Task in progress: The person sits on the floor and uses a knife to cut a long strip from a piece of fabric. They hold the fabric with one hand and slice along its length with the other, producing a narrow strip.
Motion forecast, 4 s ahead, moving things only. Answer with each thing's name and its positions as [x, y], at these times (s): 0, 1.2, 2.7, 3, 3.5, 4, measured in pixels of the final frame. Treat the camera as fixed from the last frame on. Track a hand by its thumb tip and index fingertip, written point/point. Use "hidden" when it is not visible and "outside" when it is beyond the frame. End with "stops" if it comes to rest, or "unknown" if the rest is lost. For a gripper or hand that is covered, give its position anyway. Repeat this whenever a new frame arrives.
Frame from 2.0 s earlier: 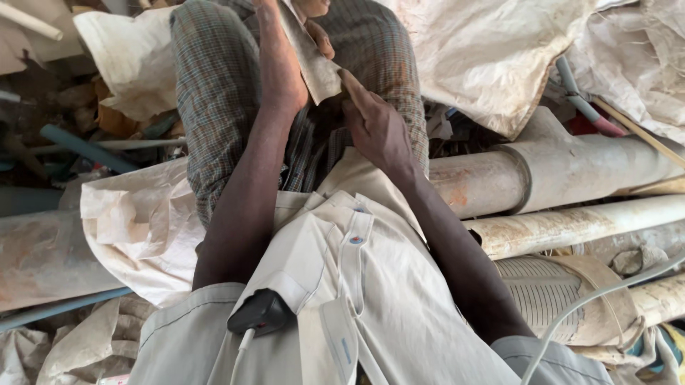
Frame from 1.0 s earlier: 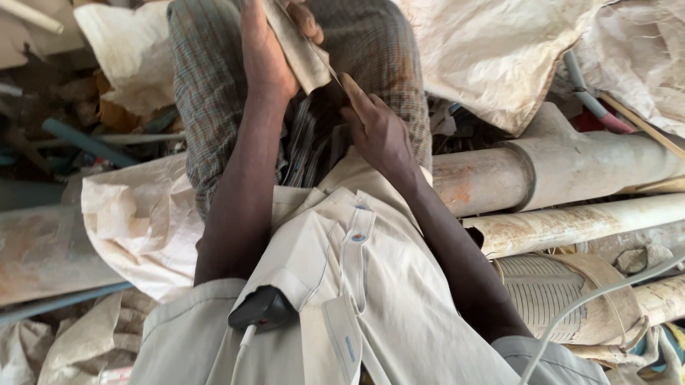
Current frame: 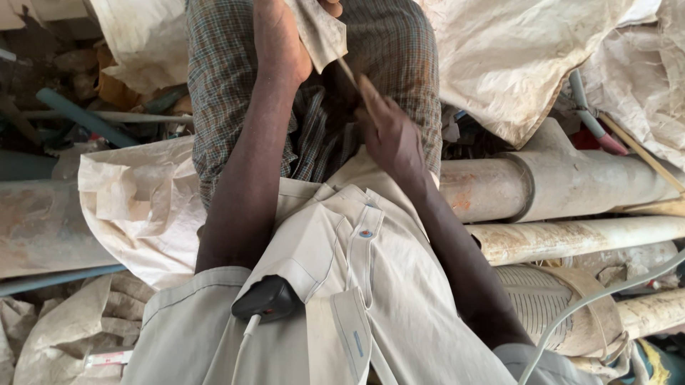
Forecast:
off-white strip of material: [318, 30] [320, 27] [328, 45] [331, 43] [338, 42] [338, 47]
knife with green handle: [349, 75] [344, 77] [355, 71] [357, 68] [356, 84] [355, 49]
left hand: outside outside/[311, 6] outside/[329, 4] outside/[332, 6] outside/[342, 3] outside/[341, 6]
right hand: [357, 115]/[361, 81] [359, 117]/[363, 81] [359, 107]/[366, 66] [362, 109]/[365, 68] [362, 107]/[366, 69] [363, 104]/[367, 63]

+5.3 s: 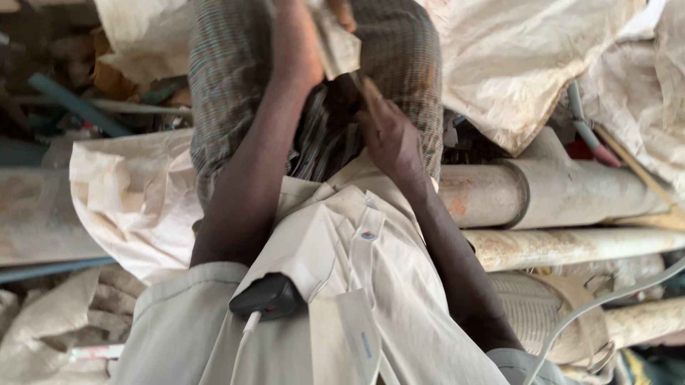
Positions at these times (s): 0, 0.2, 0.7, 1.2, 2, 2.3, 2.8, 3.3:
off-white strip of material: [335, 38] [329, 38] [317, 23] [315, 27] [319, 25] [313, 34] [321, 18] [322, 15]
knife with green handle: [358, 81] [352, 82] [344, 76] [350, 70] [341, 78] [341, 69] [339, 75] [345, 64]
left hand: outside/[336, 1] outside outside outside outside outside outside outside

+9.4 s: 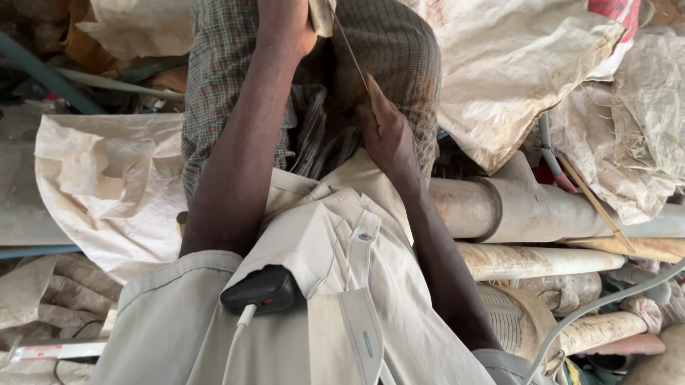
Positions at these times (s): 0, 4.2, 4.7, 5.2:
knife with green handle: [355, 62] [351, 79] [357, 69] [359, 65]

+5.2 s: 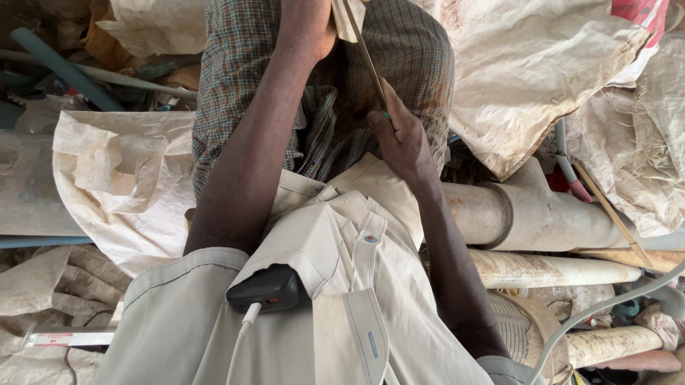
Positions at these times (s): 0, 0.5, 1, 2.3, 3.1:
off-white strip of material: [347, 18] [349, 23] [357, 24] [358, 18] [368, 24]
knife with green handle: [369, 64] [376, 69] [375, 76] [378, 70] [382, 77]

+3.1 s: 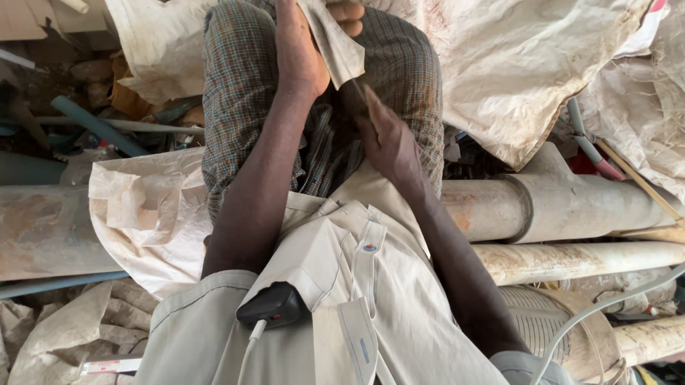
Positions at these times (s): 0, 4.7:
knife with green handle: [359, 89] [347, 69]

